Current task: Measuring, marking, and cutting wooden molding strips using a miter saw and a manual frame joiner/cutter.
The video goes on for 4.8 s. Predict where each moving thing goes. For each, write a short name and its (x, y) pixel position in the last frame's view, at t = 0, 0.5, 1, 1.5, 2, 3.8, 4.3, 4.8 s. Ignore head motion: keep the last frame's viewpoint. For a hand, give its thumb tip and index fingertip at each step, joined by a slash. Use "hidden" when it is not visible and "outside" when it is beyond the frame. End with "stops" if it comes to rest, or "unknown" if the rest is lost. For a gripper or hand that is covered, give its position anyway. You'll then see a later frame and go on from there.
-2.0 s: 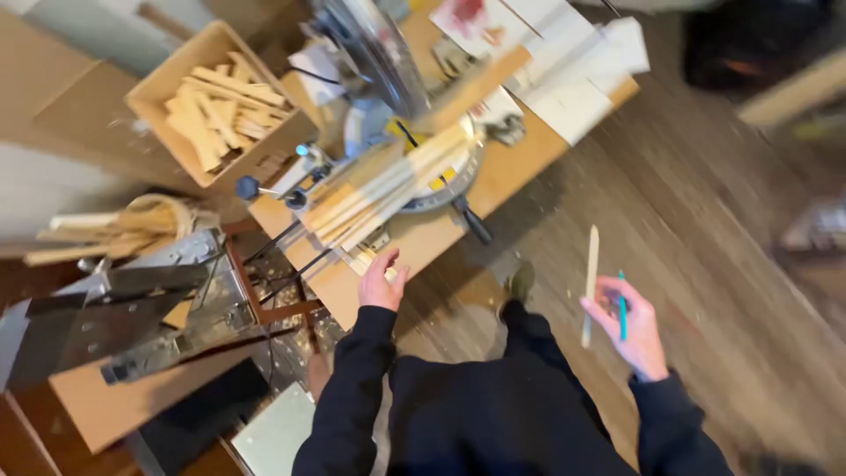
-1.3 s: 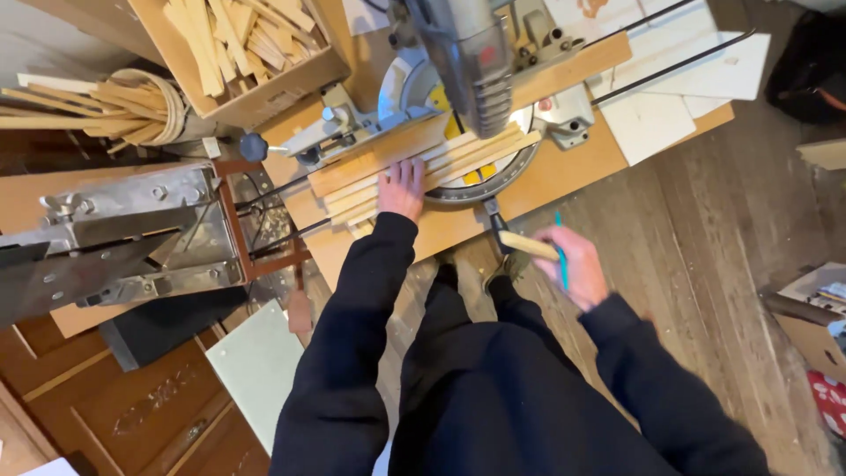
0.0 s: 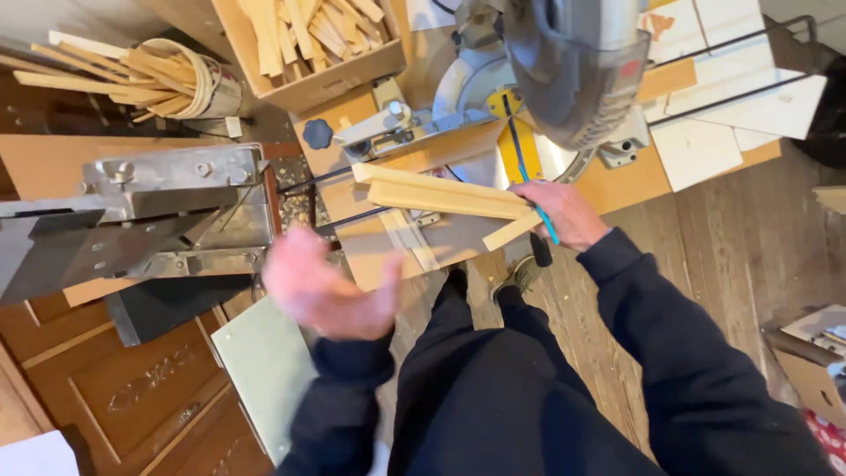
teal pencil: (542, 216) (517, 226) (522, 225) (546, 204) (577, 192) outside outside outside
short wooden molding piece: (513, 230) (514, 225) (515, 221) (516, 217) (543, 185) outside outside outside
bundle of cut wooden strips: (447, 194) (514, 171) (517, 171) (475, 206) (499, 175) (491, 204) stops
left hand: (451, 235)/(424, 185) (577, 176)/(548, 167) (582, 168)/(556, 157) (429, 194)/(431, 192) (456, 201)/(463, 176) unknown
right hand: (529, 222)/(510, 191) (513, 177)/(524, 154) (506, 184)/(524, 157) (542, 202)/(526, 189) (575, 171)/(546, 146) outside outside outside

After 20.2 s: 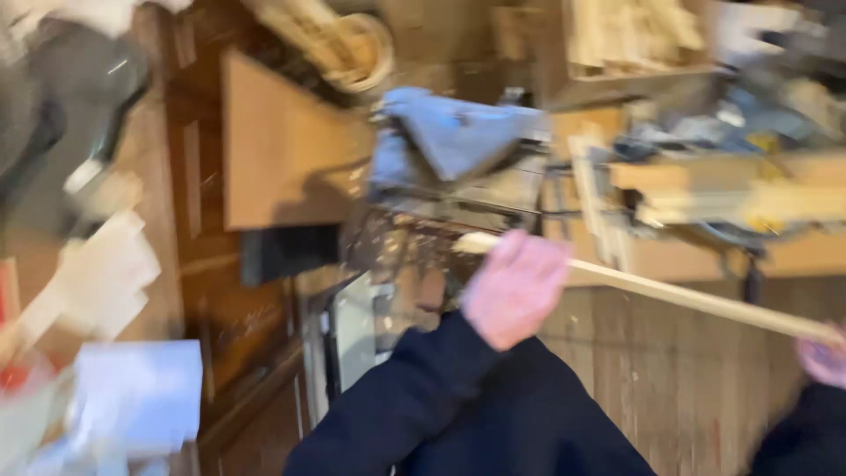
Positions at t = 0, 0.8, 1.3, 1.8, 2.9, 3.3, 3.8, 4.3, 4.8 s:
teal pencil: hidden hidden hidden (615, 225) (490, 399) (481, 432) (485, 450) (498, 459) (490, 452)
short wooden molding piece: (586, 185) (586, 185) (586, 185) (601, 185) (429, 318) (415, 351) (403, 389) (407, 401) (398, 399)
long wooden molding strip: (701, 303) (714, 339) (680, 343) (660, 330) (546, 460) outside outside outside outside
left hand: (546, 281)/(560, 249) (449, 299)/(461, 281) (381, 349)/(397, 308) (342, 312)/(363, 305) (336, 344)/(359, 332) (319, 396)/(352, 378) (296, 428)/(338, 423) (288, 469)/(300, 414) (282, 469)/(302, 417)

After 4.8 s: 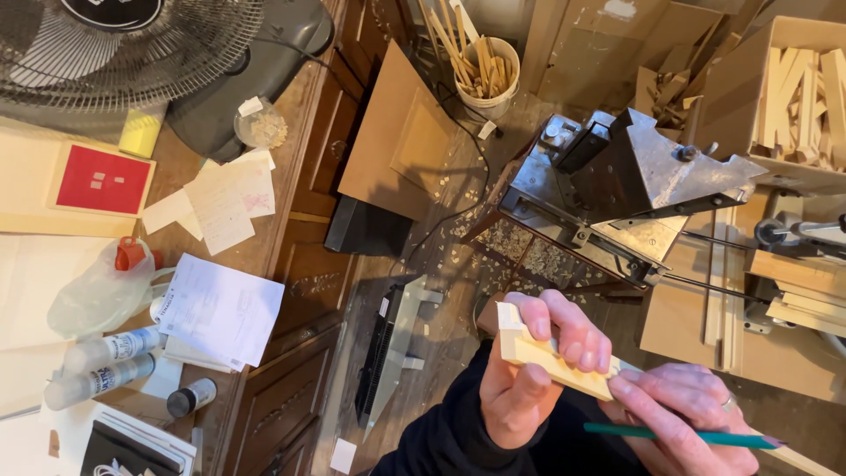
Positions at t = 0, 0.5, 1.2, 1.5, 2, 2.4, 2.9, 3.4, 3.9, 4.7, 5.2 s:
teal pencil: (681, 435) (686, 445) (673, 456) (668, 451) (665, 450) (665, 450) (668, 449) (676, 450) (682, 454) (598, 397) (610, 398)
short wooden molding piece: (559, 366) (558, 375) (547, 392) (541, 395) (542, 394) (541, 393) (546, 392) (550, 395) (553, 398) (531, 381) (530, 378)
long wooden molding strip: (787, 456) (777, 448) (761, 451) (749, 444) (743, 443) (744, 445) (749, 445) (756, 448) (759, 448) (564, 372) (560, 387)
left hand: (544, 375)/(543, 339) (536, 384)/(544, 346) (516, 400)/(541, 361) (506, 404)/(539, 369) (506, 405)/(538, 366) (502, 409)/(534, 368) (513, 405)/(534, 368) (520, 410)/(537, 372) (526, 410)/(541, 373) (530, 406)/(579, 315) (531, 407)/(582, 337)
right hand: (601, 401)/(623, 382) (601, 407)/(626, 390) (594, 432)/(616, 406) (591, 430)/(614, 405) (586, 429)/(611, 405) (588, 428)/(612, 401) (593, 432)/(615, 402) (596, 443)/(618, 403) (609, 442)/(623, 406) (531, 465)/(510, 353) (535, 444)/(518, 357)

